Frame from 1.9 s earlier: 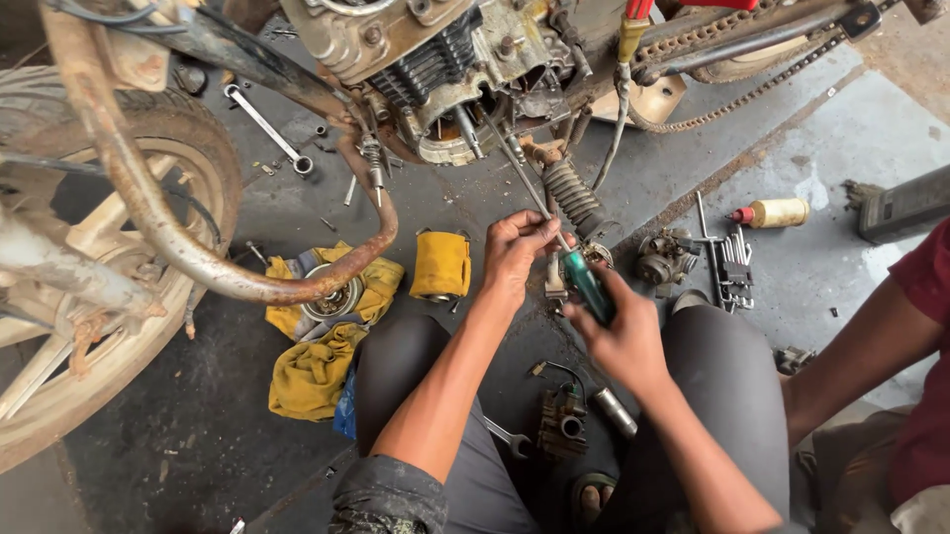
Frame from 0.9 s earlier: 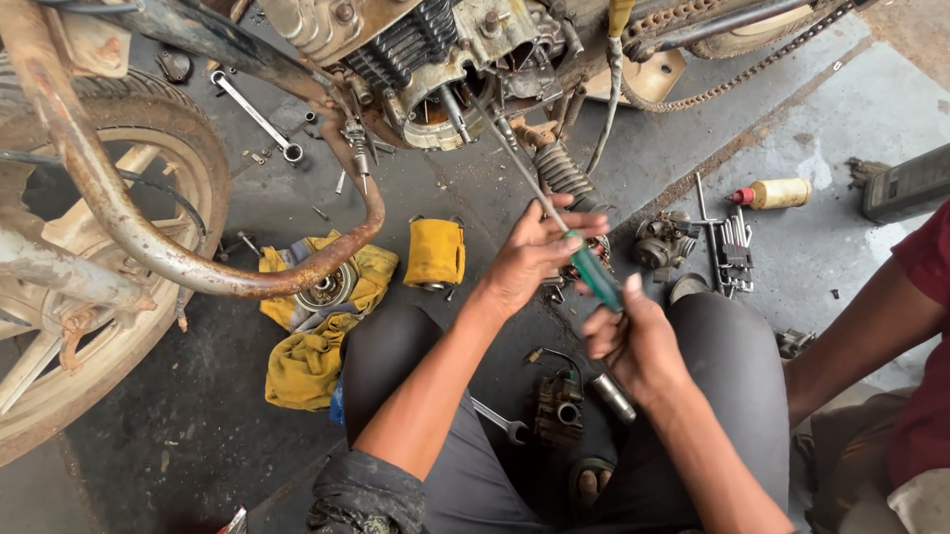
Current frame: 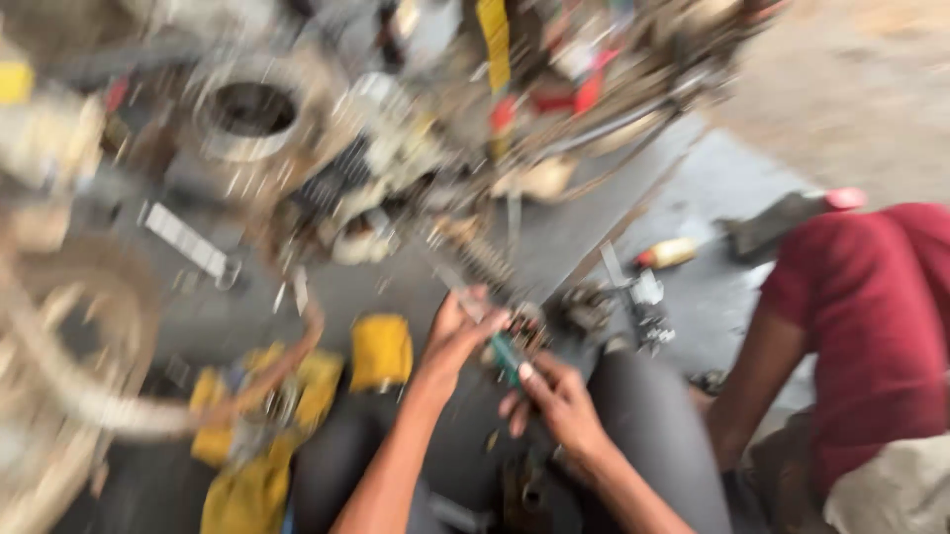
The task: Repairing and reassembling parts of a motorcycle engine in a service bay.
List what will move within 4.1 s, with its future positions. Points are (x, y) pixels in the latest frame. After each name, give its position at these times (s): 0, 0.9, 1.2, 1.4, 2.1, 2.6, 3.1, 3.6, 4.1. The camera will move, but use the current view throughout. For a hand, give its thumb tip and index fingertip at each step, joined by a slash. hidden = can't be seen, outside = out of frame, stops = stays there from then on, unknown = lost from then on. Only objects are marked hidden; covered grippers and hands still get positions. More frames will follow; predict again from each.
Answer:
green-handled long screwdriver: (475, 314) (495, 289) (503, 281) (504, 284) (482, 292) (482, 305) (478, 300) (474, 302) (476, 294)
left hand: (500, 318)/(485, 292) (515, 313)/(496, 283) (518, 313)/(510, 274) (511, 309)/(502, 277) (521, 317)/(495, 290) (523, 321)/(488, 290) (520, 315)/(481, 285) (515, 318)/(477, 288) (512, 314)/(488, 283)
right hand: (526, 367)/(519, 370) (532, 364)/(539, 342) (527, 354)/(524, 348) (535, 348)/(547, 339) (525, 371)/(530, 342) (520, 385)/(530, 343) (513, 379)/(527, 343) (515, 371)/(525, 341) (521, 363)/(526, 335)

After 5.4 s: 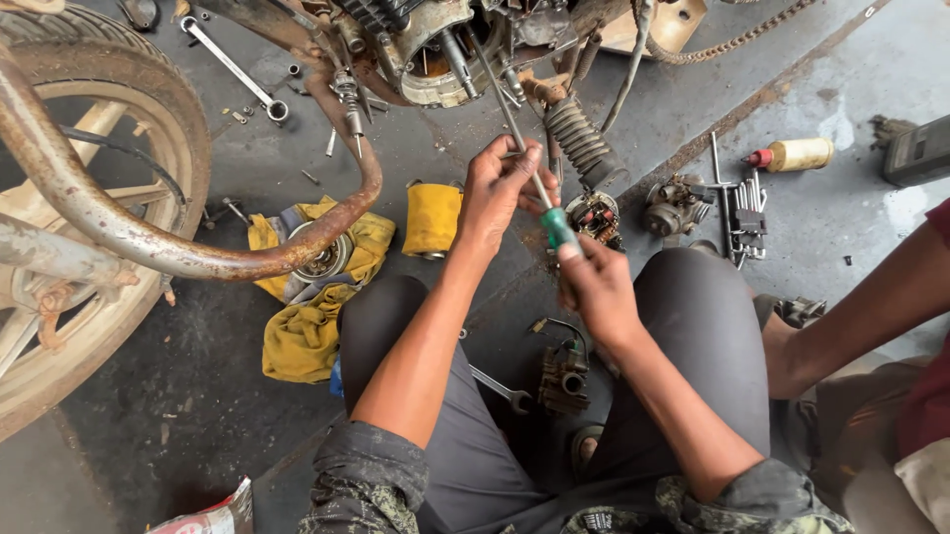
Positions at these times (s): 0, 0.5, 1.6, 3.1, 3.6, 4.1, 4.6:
left hand: (539, 154)/(541, 152) (543, 170)/(583, 186) (545, 177)/(571, 203) (561, 164)/(573, 208) (575, 173)/(573, 207) (575, 170)/(585, 202) (560, 171)/(570, 205)
right hand: (562, 249)/(557, 255) (587, 217)/(624, 191) (611, 200)/(611, 174) (601, 200)/(615, 166) (604, 196)/(566, 186) (617, 205)/(636, 166) (567, 209)/(566, 177)

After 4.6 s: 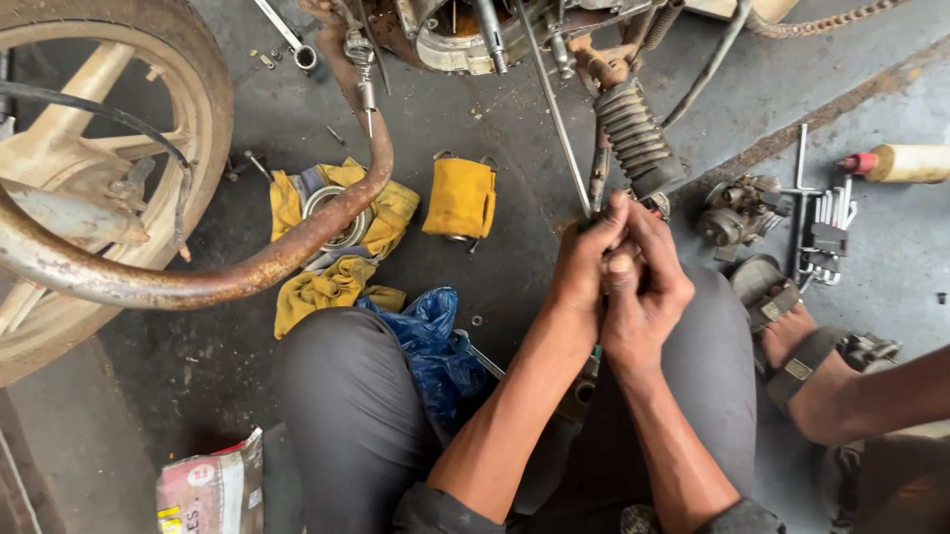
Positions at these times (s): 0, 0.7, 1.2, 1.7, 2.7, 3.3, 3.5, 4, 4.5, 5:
green-handled long screwdriver: (572, 163) (576, 150) (565, 171) (554, 188) (550, 193) (550, 202) (551, 205) (550, 211) (540, 211) (533, 208)
left hand: (619, 191)/(623, 232) (619, 192)/(626, 234) (593, 199)/(599, 227) (544, 153)/(568, 160) (389, 153)/(407, 175) (550, 181)/(535, 133) (549, 184)/(531, 133) (549, 183)/(532, 131) (575, 233)/(603, 239) (570, 236)/(567, 277)
right hand: (617, 253)/(625, 204) (639, 251)/(658, 189) (630, 230)/(582, 211) (571, 315)/(574, 266) (574, 289)/(574, 247) (569, 296)/(567, 254) (570, 297)/(566, 255) (574, 298)/(566, 258) (570, 280)/(590, 273) (573, 292)/(581, 241)

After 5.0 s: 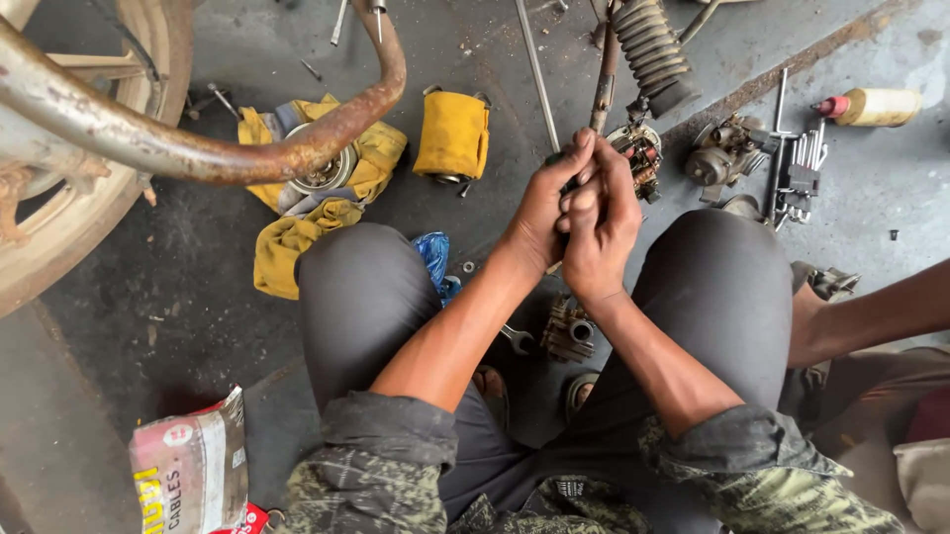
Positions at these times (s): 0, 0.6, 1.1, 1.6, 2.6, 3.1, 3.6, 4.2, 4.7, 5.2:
green-handled long screwdriver: (545, 107) (551, 96) (536, 180) (527, 177) (606, 220) stops
round stator plate with coils and cable: (635, 156) (635, 156) (635, 156) (652, 163) (656, 251) (656, 280) (699, 267) (736, 251) (724, 246) (718, 249)
left hand: (583, 133)/(579, 177) (573, 103)/(581, 129) (522, 200)/(518, 200) (478, 201)/(474, 210) (465, 217)/(473, 205) (474, 215)/(481, 200) (626, 168)/(665, 151) (746, 339)/(868, 324) (812, 306)/(846, 286) (817, 323)/(841, 310)
right hand: (594, 178)/(593, 137) (614, 141)/(585, 144) (752, 112)/(748, 86) (678, 193)/(704, 161) (703, 275)/(682, 235) (726, 308)/(679, 260) (806, 318)/(719, 255) (849, 299)/(783, 249) (839, 294)/(764, 247) (832, 294)/(761, 249)

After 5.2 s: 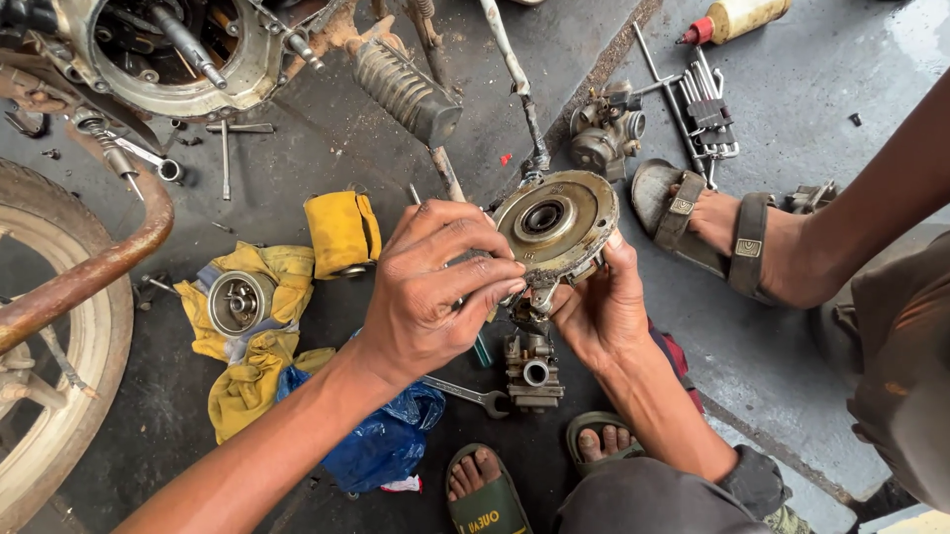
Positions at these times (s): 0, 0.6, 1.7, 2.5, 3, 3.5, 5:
round stator plate with coils and cable: (554, 228) (550, 230) (554, 231) (538, 252) (570, 247) (627, 212) (569, 238)
dark red rag: (675, 363) (675, 363) (675, 363) (675, 363) (675, 363) (618, 368) (505, 255)
left hand: (518, 287)/(516, 271) (525, 285)/(523, 277) (548, 273)/(532, 269) (501, 189)/(482, 201) (342, 348)/(343, 343) (597, 421)/(609, 404) (530, 299)/(517, 287)
right hand: (612, 231)/(563, 217) (606, 237)/(558, 223) (590, 252)/(558, 230) (579, 270)/(549, 240) (611, 260)/(589, 246) (667, 226)/(645, 210) (595, 255)/(582, 219)

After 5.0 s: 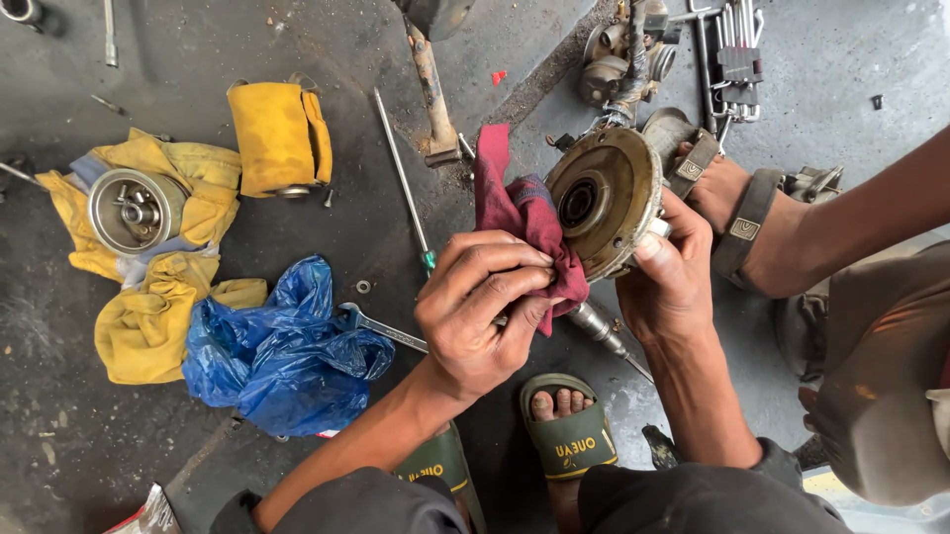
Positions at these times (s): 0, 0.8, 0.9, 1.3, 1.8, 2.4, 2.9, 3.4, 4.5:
round stator plate with coils and cable: (601, 205) (552, 250) (536, 269) (539, 262) (549, 236) (624, 216) (533, 240) (380, 287) outside
dark red rag: (531, 225) (493, 207) (430, 186) (487, 261) (487, 262) (477, 297) (530, 350) (382, 358) (382, 358)
left hand: (551, 287)/(544, 273) (481, 187)/(459, 199) (420, 156)/(400, 165) (466, 221)/(476, 210) (527, 312)/(535, 300) (453, 281)/(454, 276) (517, 344)/(515, 340) (177, 355)/(191, 350) unknown
right hand: (643, 240)/(615, 179) (540, 293)/(570, 206) (543, 306)/(555, 221) (553, 302)/(550, 225) (557, 277)/(556, 224) (625, 217)/(567, 215) (568, 265)/(554, 224) (350, 356)/(462, 241) outside

